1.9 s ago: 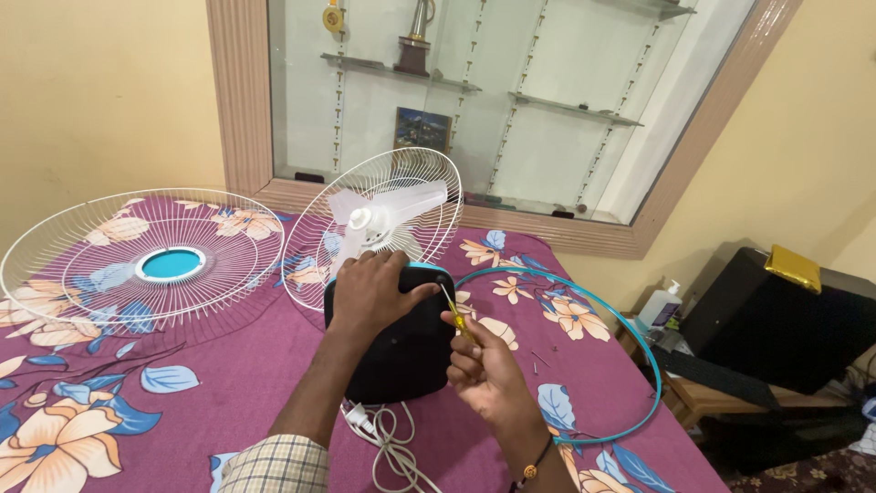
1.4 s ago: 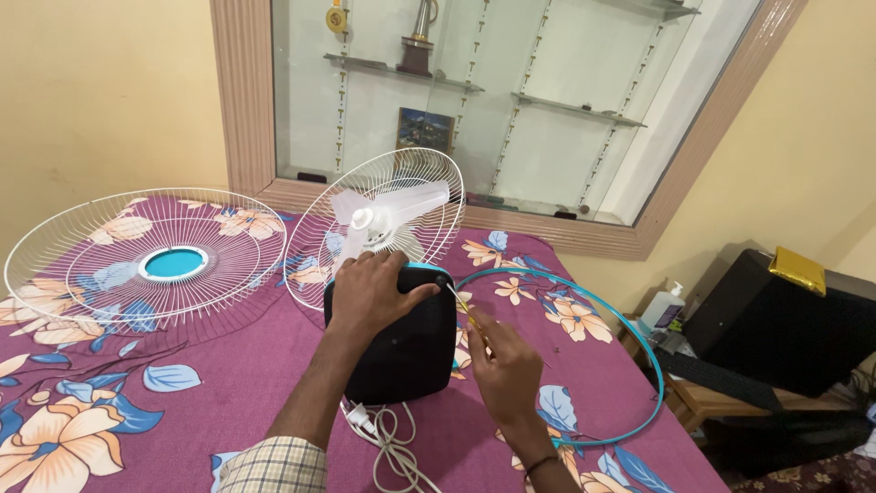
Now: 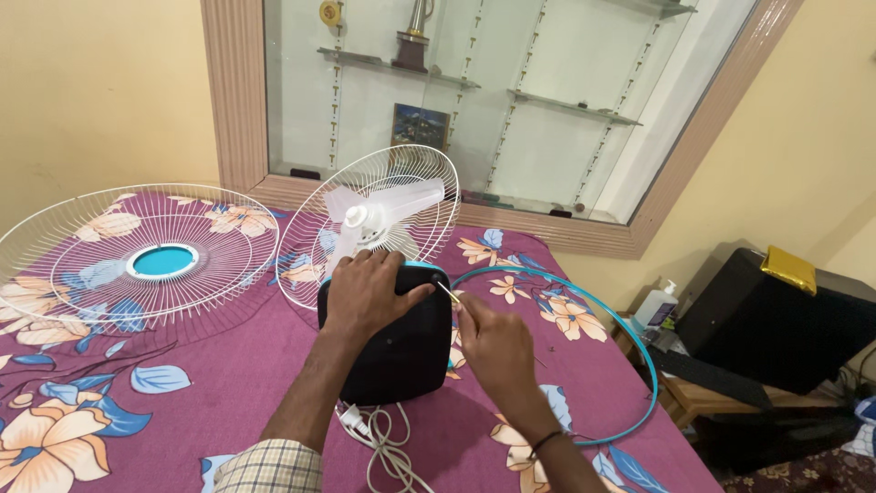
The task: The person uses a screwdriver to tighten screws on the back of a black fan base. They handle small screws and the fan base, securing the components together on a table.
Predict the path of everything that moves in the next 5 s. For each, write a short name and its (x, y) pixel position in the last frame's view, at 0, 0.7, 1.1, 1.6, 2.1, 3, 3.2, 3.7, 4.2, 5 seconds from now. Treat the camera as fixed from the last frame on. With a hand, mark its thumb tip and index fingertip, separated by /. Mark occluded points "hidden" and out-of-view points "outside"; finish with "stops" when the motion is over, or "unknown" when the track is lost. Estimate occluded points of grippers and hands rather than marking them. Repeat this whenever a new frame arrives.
yellow-handled screwdriver: (458, 303) (451, 320) (457, 321) (462, 308) (458, 302) (458, 294) (458, 293) (466, 308) (469, 318) (465, 309)
left hand: (430, 292)/(394, 267) (433, 291)/(395, 269) (433, 291)/(391, 268) (431, 291)/(389, 271) (430, 292)/(389, 271) (434, 291)/(397, 268) (439, 294)/(402, 266) (449, 296)/(409, 269) (450, 294)/(410, 268) (442, 293)/(400, 270)
right hand: (459, 307)/(458, 295) (462, 319)/(440, 321) (466, 317)/(450, 309) (464, 333)/(462, 309) (465, 327)/(462, 304) (472, 317)/(462, 292) (470, 313)/(465, 298) (471, 310)/(466, 302) (481, 316)/(459, 312) (466, 326)/(465, 301)

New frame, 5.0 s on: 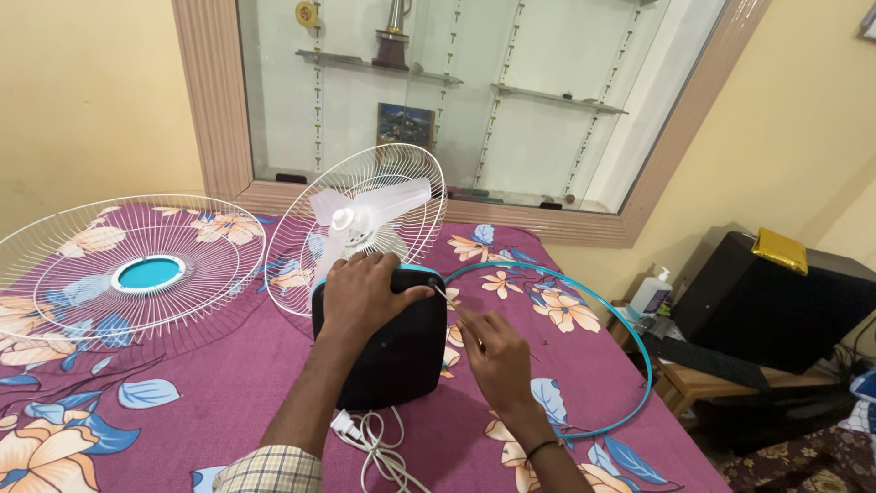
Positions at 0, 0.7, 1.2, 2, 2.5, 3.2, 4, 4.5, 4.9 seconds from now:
yellow-handled screwdriver: (456, 310) (450, 301) (447, 306) (450, 303) (443, 316) (457, 313) (445, 293) (446, 297) (446, 303)
right hand: (458, 327)/(455, 301) (455, 321)/(451, 295) (451, 321)/(449, 299) (453, 303)/(450, 296) (454, 310)/(434, 309) (456, 321)/(453, 303) (459, 311)/(451, 293) (450, 309)/(448, 295) (451, 300)/(438, 300)

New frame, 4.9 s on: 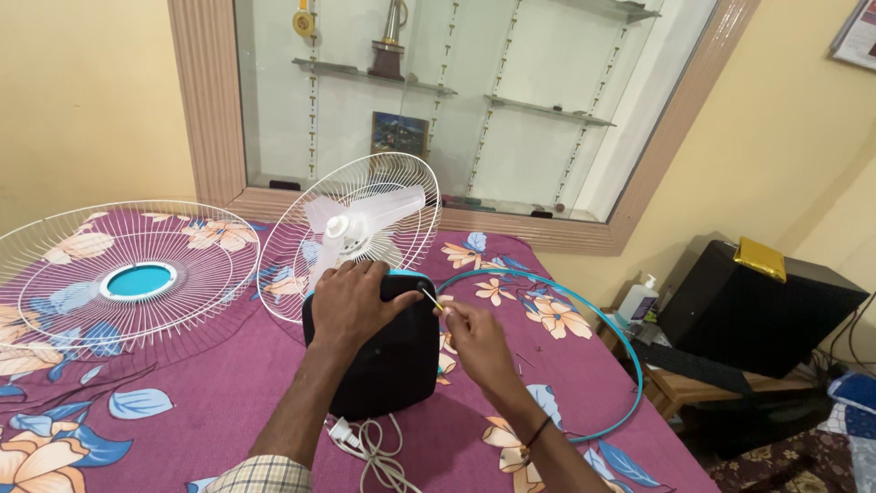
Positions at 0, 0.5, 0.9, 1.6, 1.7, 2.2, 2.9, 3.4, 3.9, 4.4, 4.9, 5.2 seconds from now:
right hand: (446, 307)/(433, 307) (448, 323)/(425, 323) (446, 326)/(444, 306) (446, 320)/(441, 299) (444, 318)/(439, 298) (446, 317)/(443, 308) (443, 300)/(431, 310) (457, 316)/(439, 324) (447, 322)/(447, 304) (444, 317)/(448, 308) (443, 310)/(446, 306) (441, 302)/(437, 309)

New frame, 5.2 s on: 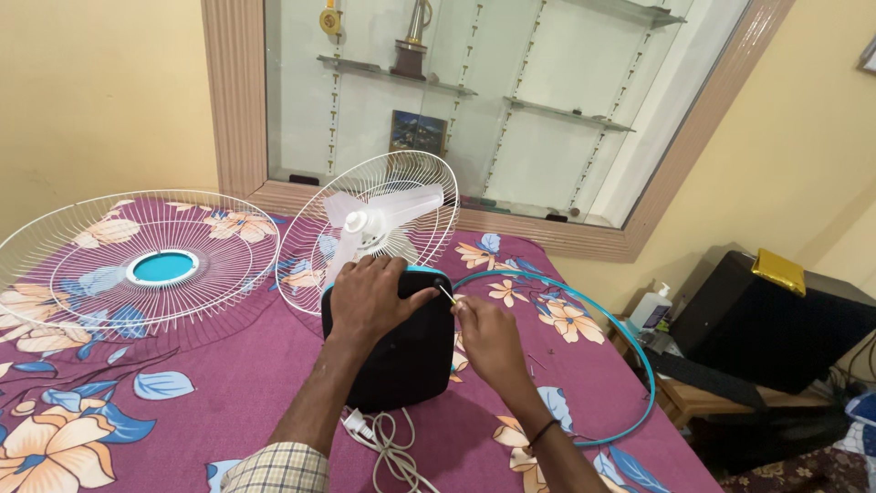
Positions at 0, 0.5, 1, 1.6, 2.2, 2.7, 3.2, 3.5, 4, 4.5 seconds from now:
yellow-handled screwdriver: (454, 303) (456, 318) (476, 320) (460, 301) (456, 295) (457, 305) (458, 324) (473, 311) (459, 298) (455, 296)
right hand: (460, 299)/(455, 306) (467, 311)/(444, 313) (468, 321)/(468, 304) (463, 313)/(462, 295) (463, 305)/(468, 304) (468, 305)/(460, 313) (472, 320)/(449, 324) (469, 315)/(466, 293) (469, 319)/(465, 298) (470, 321)/(465, 303)

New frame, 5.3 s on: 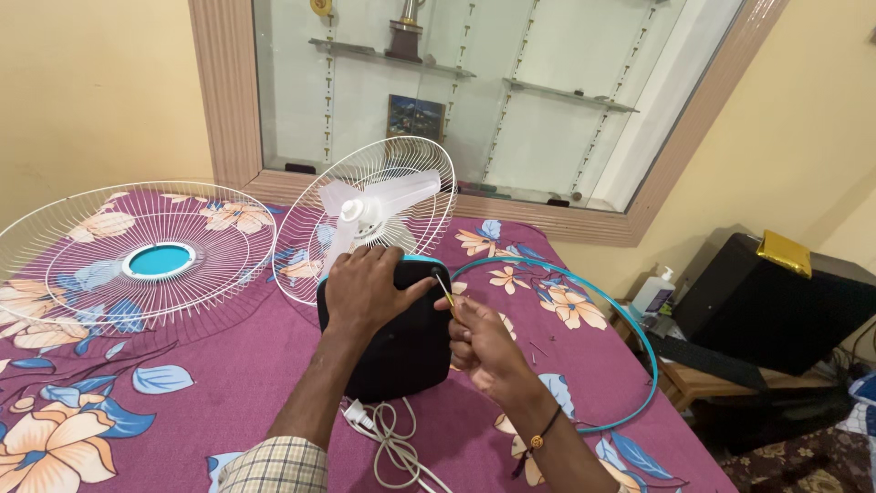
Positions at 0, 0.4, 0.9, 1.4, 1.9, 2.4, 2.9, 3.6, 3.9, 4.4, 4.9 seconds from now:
yellow-handled screwdriver: (450, 300) (453, 317) (488, 347) (495, 364) (494, 377) (495, 383) (496, 397) stops
left hand: (430, 282)/(392, 262) (433, 286)/(392, 264) (432, 286)/(393, 262) (432, 287)/(391, 262) (430, 286)/(401, 244) (481, 365)/(489, 343) (489, 359)/(493, 339) (480, 369)/(491, 349) (485, 373)/(499, 354) (522, 419)/(530, 411) (503, 396)/(503, 391)
right hand: (460, 301)/(440, 309) (466, 308)/(440, 313) (490, 336)/(469, 345) (477, 361)/(468, 367) (476, 381)/(476, 378) (480, 386)/(483, 379) (505, 385)/(496, 379) (533, 380)/(533, 369) (569, 370)/(568, 359) (583, 372)/(578, 364) (558, 379)/(552, 369)

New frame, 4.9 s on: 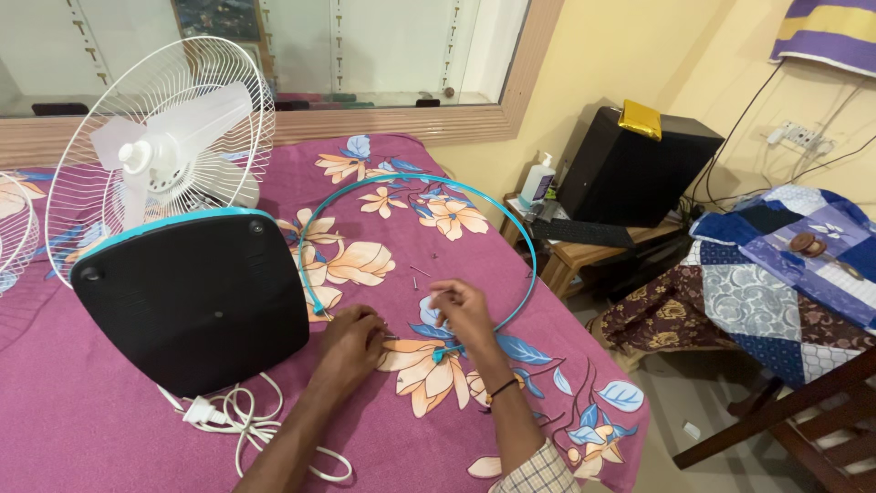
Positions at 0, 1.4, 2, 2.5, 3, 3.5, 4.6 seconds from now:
table fan with black base: (194, 300) (194, 300) (194, 300) (194, 300) (194, 300) (215, 296) (241, 249)
small silver screw: hidden (448, 296) (383, 296) (368, 302) (344, 310) (319, 320) (326, 325)
left hand: (382, 334)/(382, 328) (375, 301)/(377, 296) (377, 303)/(376, 296) (377, 298)/(374, 283) (238, 320)/(235, 310) (166, 345)/(139, 333) (194, 316)/(212, 299)
right hand: (438, 301)/(431, 292) (431, 295)/(431, 282) (390, 304)/(384, 296) (386, 303)/(383, 302) (367, 315)/(367, 313) (325, 324)/(323, 321) (300, 323)/(304, 317)

